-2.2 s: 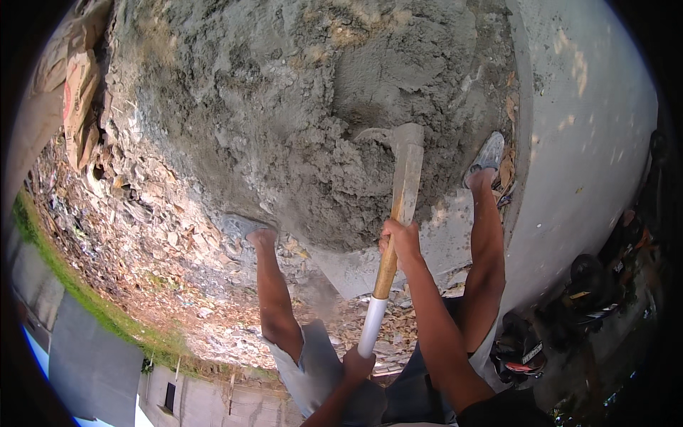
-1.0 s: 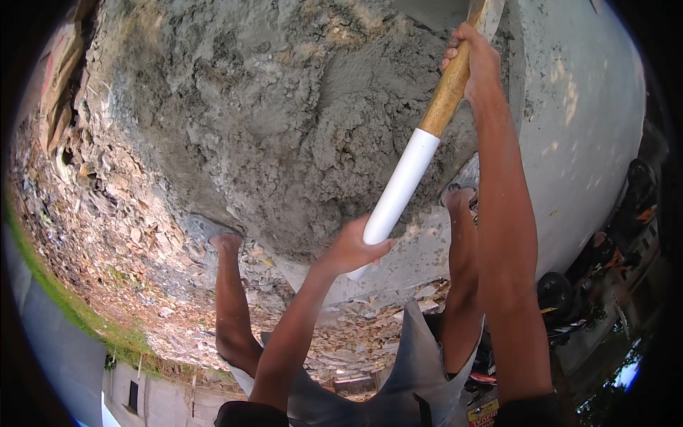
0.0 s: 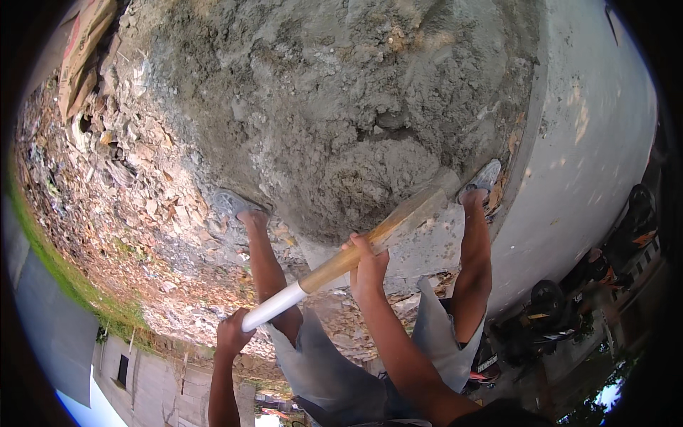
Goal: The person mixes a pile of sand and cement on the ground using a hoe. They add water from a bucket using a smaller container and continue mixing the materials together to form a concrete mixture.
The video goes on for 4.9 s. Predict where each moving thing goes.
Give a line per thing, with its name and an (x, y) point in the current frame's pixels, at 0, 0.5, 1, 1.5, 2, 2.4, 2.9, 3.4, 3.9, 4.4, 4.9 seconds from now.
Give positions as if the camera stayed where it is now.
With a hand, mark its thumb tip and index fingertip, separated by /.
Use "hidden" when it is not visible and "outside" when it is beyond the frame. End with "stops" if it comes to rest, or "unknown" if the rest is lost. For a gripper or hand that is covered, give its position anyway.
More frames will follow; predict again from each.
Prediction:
hoe with wooden handle and white grip: (347, 259) (344, 274) (493, 118) (391, 238) (350, 317) (431, 202) (443, 156) (478, 176) (434, 195) (367, 243) (344, 224)
left hand: (259, 325)/(252, 314) (252, 325)/(245, 320) (449, 253)/(438, 242) (342, 359)/(329, 348) (242, 317)/(239, 312) (378, 317)/(366, 310) (444, 280)/(440, 287) (437, 280)/(430, 271) (405, 313)/(388, 312) (262, 328)/(256, 317) (242, 307)/(233, 301)
right hand: (357, 234)/(364, 234) (357, 251)/(361, 249) (488, 63)/(488, 69) (392, 197)/(393, 200) (368, 300)/(376, 300) (442, 158)/(444, 162) (431, 108)/(438, 108) (478, 137)/(482, 138) (429, 159)/(431, 162) (388, 213)/(390, 217) (366, 203)/(368, 206)

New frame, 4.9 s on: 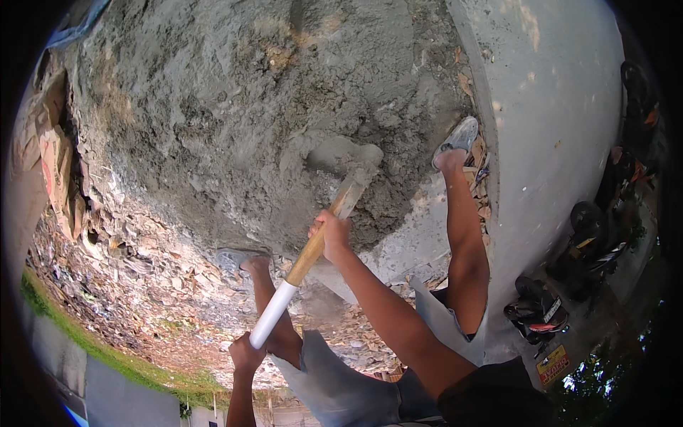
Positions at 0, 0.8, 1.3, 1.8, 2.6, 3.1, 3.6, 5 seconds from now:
hoe with wooden handle and white grip: (316, 246) (436, 207) (447, 180) (409, 239) (392, 246) (404, 178) (415, 167) (394, 273)
left hand: (261, 345)/(251, 342) (374, 315)/(361, 306) (395, 298)/(382, 291) (327, 307)/(321, 301) (338, 376)/(324, 369) (393, 282)/(379, 275) (454, 296)/(445, 293) (277, 215)/(283, 223)
right hand: (319, 222)/(324, 223) (447, 166)/(450, 170) (451, 136)/(454, 140) (432, 202)/(435, 207) (395, 211)/(400, 215) (390, 148)/(395, 153) (388, 134)/(392, 135) (411, 274)/(407, 276)

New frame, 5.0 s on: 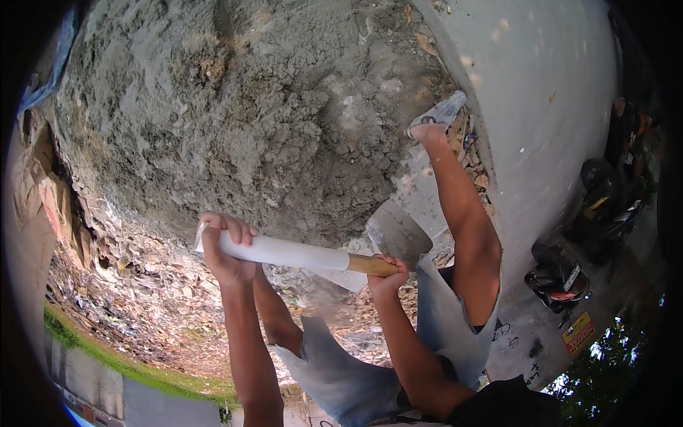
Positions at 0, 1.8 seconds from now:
hoe with wooden handle and white grip: (363, 264) (344, 140)
left hand: (211, 221)/(219, 227) outside/(188, 8)
right hand: (397, 259)/(393, 262) (353, 145)/(352, 147)

